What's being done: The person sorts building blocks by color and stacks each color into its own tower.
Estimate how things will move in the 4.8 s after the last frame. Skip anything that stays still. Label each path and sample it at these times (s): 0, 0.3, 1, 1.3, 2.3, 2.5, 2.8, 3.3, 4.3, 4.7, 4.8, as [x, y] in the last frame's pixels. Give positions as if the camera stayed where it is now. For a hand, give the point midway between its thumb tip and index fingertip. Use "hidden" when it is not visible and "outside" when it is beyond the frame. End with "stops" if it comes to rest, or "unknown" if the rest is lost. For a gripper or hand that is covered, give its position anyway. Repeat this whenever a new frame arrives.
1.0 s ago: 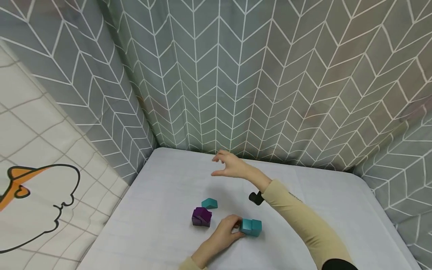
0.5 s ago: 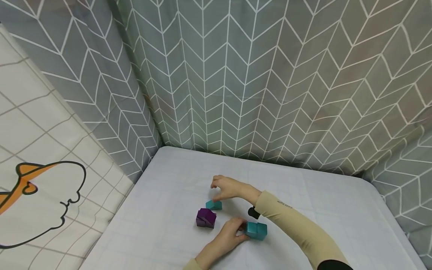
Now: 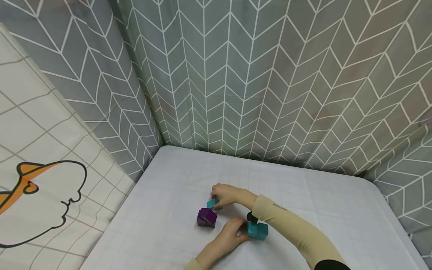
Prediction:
small teal angular block: [213, 203] [214, 203] [215, 193] [225, 178] [259, 207] [260, 215] [260, 224] stops
right hand: [212, 207] [213, 208] [215, 196] [224, 181] [259, 211] [259, 220] [259, 229] stops

